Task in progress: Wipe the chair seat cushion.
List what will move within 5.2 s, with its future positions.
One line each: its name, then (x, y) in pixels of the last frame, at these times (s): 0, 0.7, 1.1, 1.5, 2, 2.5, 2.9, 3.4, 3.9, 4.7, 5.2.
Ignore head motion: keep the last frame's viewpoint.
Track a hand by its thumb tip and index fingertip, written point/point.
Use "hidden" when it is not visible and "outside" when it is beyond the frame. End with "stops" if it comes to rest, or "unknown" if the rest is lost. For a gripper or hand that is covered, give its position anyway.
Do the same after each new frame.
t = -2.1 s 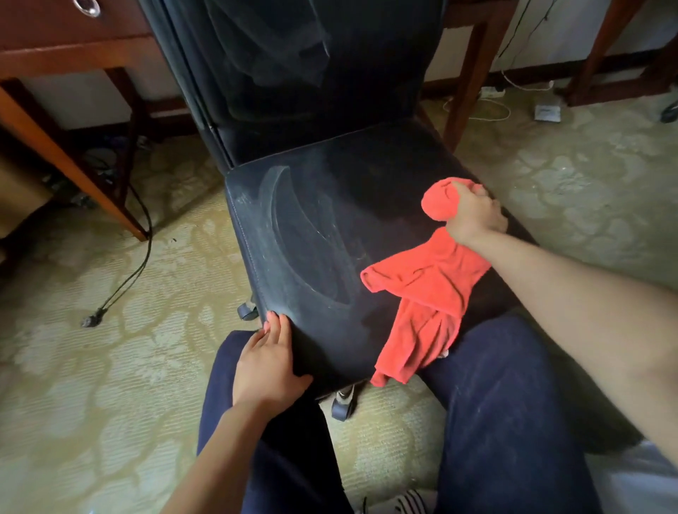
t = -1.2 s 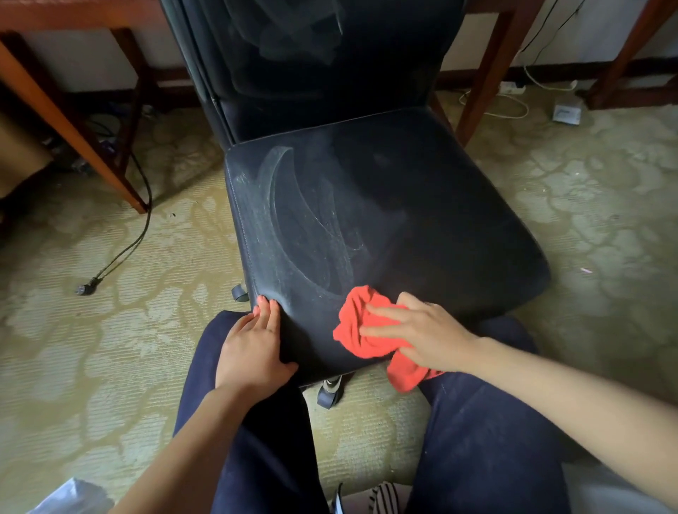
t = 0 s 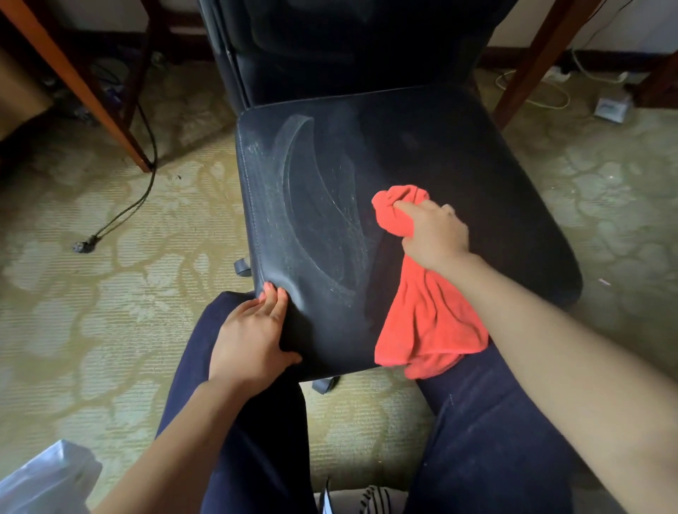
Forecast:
red cleaning cloth: (424, 291) (410, 383) (396, 300) (385, 314) (406, 266) (387, 301) (345, 351) (450, 267) (427, 291) (483, 315) (459, 315)
black office chair: (371, 175) (381, 182) (378, 173) (371, 166) (364, 160) (374, 167) (380, 173) (378, 176) (375, 168) (381, 181) (377, 173)
left hand: (290, 392)/(275, 316) (312, 357)/(284, 282) (308, 356)/(285, 279) (288, 396)/(273, 317) (289, 400)/(273, 320) (289, 402)/(273, 322) (297, 383)/(275, 311) (300, 378)/(280, 301) (289, 399)/(271, 320) (310, 365)/(285, 290) (292, 396)/(273, 319)
right hand: (412, 234)/(398, 201) (412, 353)/(360, 339) (399, 262)/(352, 224) (349, 288)/(324, 254) (398, 182)/(405, 152) (364, 252)/(350, 218) (347, 360)/(309, 323) (484, 192)/(493, 153) (423, 241)/(417, 199) (538, 276)/(554, 236) (474, 269)/(494, 228)

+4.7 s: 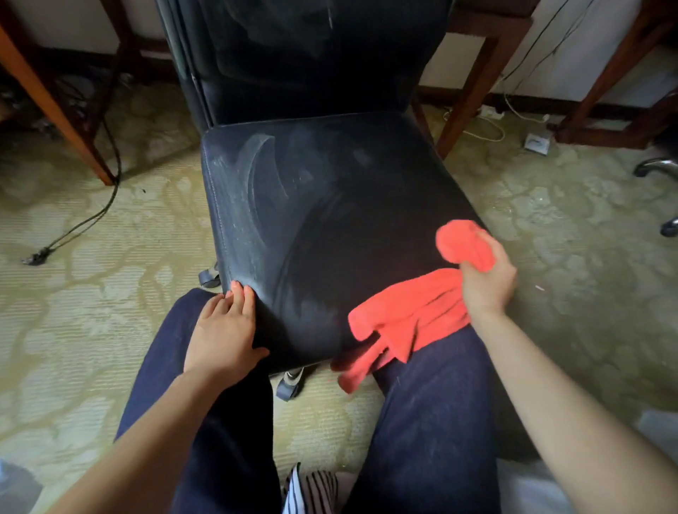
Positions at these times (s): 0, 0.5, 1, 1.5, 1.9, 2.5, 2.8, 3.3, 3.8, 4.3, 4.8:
red cleaning cloth: (424, 302) (405, 304) (326, 319) (387, 368) (388, 321) (278, 360) (312, 361) (334, 301) (287, 316) (310, 377) (351, 316)
black office chair: (334, 185) (332, 181) (334, 185) (329, 187) (322, 188) (319, 187) (322, 184) (309, 179) (314, 185) stops
left hand: (271, 350)/(248, 282) (253, 381)/(236, 311) (271, 348)/(247, 281) (267, 339)/(249, 280) (250, 334)/(245, 297) (249, 336)/(246, 302) (243, 336)/(246, 294) (241, 326)/(247, 291) (240, 325)/(248, 298) (237, 328)/(259, 289) (237, 322)/(237, 288)
right hand: (464, 266)/(475, 232) (416, 263)/(432, 229) (329, 328)/(316, 282) (411, 342)/(424, 305) (363, 336)/(402, 296) (283, 410)/(254, 350) (335, 365)/(296, 314) (316, 250)/(318, 211) (297, 358)/(270, 319) (326, 405)/(298, 393) (367, 294)/(353, 248)

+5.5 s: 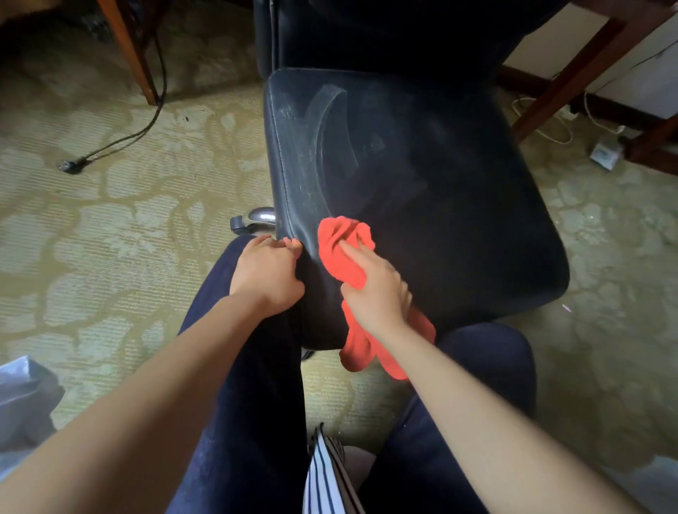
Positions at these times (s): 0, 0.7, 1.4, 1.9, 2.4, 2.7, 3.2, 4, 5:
red cleaning cloth: (355, 281) (316, 337) (371, 374) (372, 275) (361, 275) (386, 253) (390, 259) (501, 190) (441, 275)
black office chair: (397, 154) (410, 158) (415, 152) (410, 147) (403, 140) (405, 137) (402, 136) (414, 127) (408, 132)
left hand: (292, 277)/(293, 251) (277, 283)/(294, 239) (296, 287)/(295, 239) (316, 313)/(291, 228) (324, 313)/(293, 210) (326, 311)/(294, 207) (326, 310)/(296, 205) (330, 314)/(297, 206) (329, 316)/(296, 208)
right hand: (350, 280)/(338, 231) (332, 362)/(300, 340) (394, 377)/(366, 321) (401, 249)/(375, 191) (353, 235)/(349, 211) (394, 187)/(397, 168) (397, 208)/(391, 178) (597, 83)/(590, 40) (424, 277)/(458, 218)

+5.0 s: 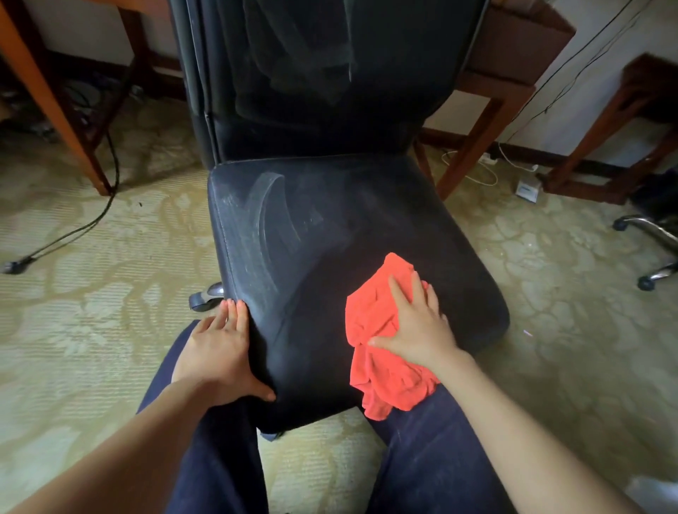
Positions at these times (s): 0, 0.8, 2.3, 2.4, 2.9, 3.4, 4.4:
red cleaning cloth: (387, 334) (345, 306) (360, 333) (368, 327) (410, 336) (343, 352) (332, 325)
left hand: (282, 396)/(241, 290) (280, 389)/(240, 287) (281, 389)/(243, 286) (281, 389)/(243, 286) (281, 388)/(241, 287) (277, 392)/(240, 288) (272, 380)/(242, 286)
right hand: (371, 338)/(393, 278) (305, 316)/(307, 257) (358, 304)/(332, 272) (365, 284)/(345, 253) (433, 297)/(438, 272) (316, 320)/(307, 285) (329, 249)/(317, 224)

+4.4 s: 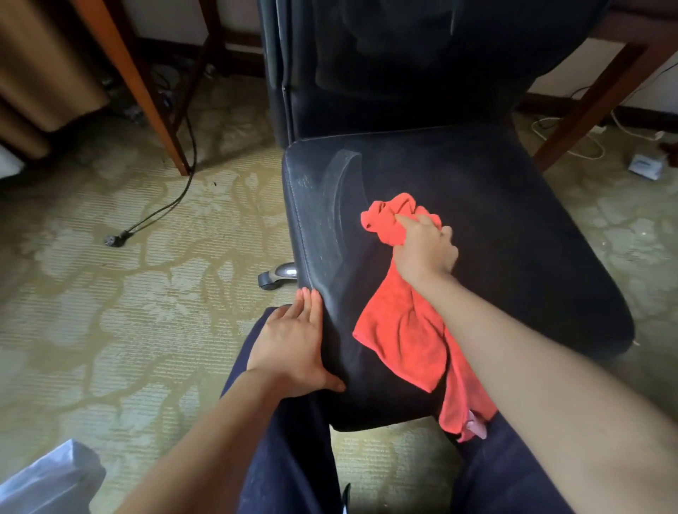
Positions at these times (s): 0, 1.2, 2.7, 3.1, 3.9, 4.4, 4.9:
red cleaning cloth: (411, 323) (407, 375) (429, 390) (435, 295) (488, 379) (478, 328) (456, 271)
black office chair: (424, 185) (423, 187) (450, 195) (421, 180) (420, 182) (418, 177) (399, 181)
left hand: (348, 380)/(318, 277) (316, 357)/(313, 284) (307, 353)/(333, 314) (318, 372)/(368, 347) (342, 332)/(319, 274) (379, 346)/(318, 271) (377, 341)/(317, 267)
right hand: (412, 238)/(398, 209) (373, 343)/(335, 329) (405, 337)/(374, 302) (448, 233)/(442, 204) (429, 360)/(399, 354) (382, 306)/(387, 267) (460, 216)/(464, 180)

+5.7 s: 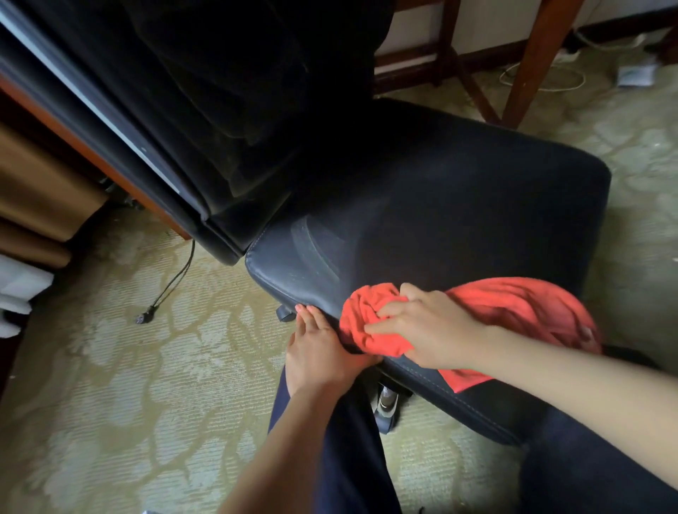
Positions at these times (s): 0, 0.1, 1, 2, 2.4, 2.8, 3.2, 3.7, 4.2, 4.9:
red cleaning cloth: (471, 318) (476, 333) (453, 278) (439, 277) (432, 250) (391, 228) (388, 234) (427, 273) (399, 238) (377, 248)
black office chair: (366, 185) (366, 189) (341, 191) (349, 195) (340, 194) (325, 202) (331, 193) (343, 201) (336, 192) (331, 201)
left hand: (387, 351)/(307, 296) (381, 355)/(309, 295) (363, 331)/(279, 294) (365, 329)/(276, 292) (366, 325)/(277, 293) (366, 326)/(278, 293) (366, 326)/(279, 293) (353, 321)/(277, 296) (367, 329)/(278, 294) (360, 331)/(274, 293)
right hand: (398, 336)/(356, 323) (408, 355)/(368, 348) (371, 253)/(351, 230) (417, 278)/(374, 281) (385, 201)/(354, 189) (351, 188)/(344, 165) (315, 244)/(277, 232) (396, 332)/(356, 328) (343, 218)/(308, 209) (307, 277)/(267, 281)

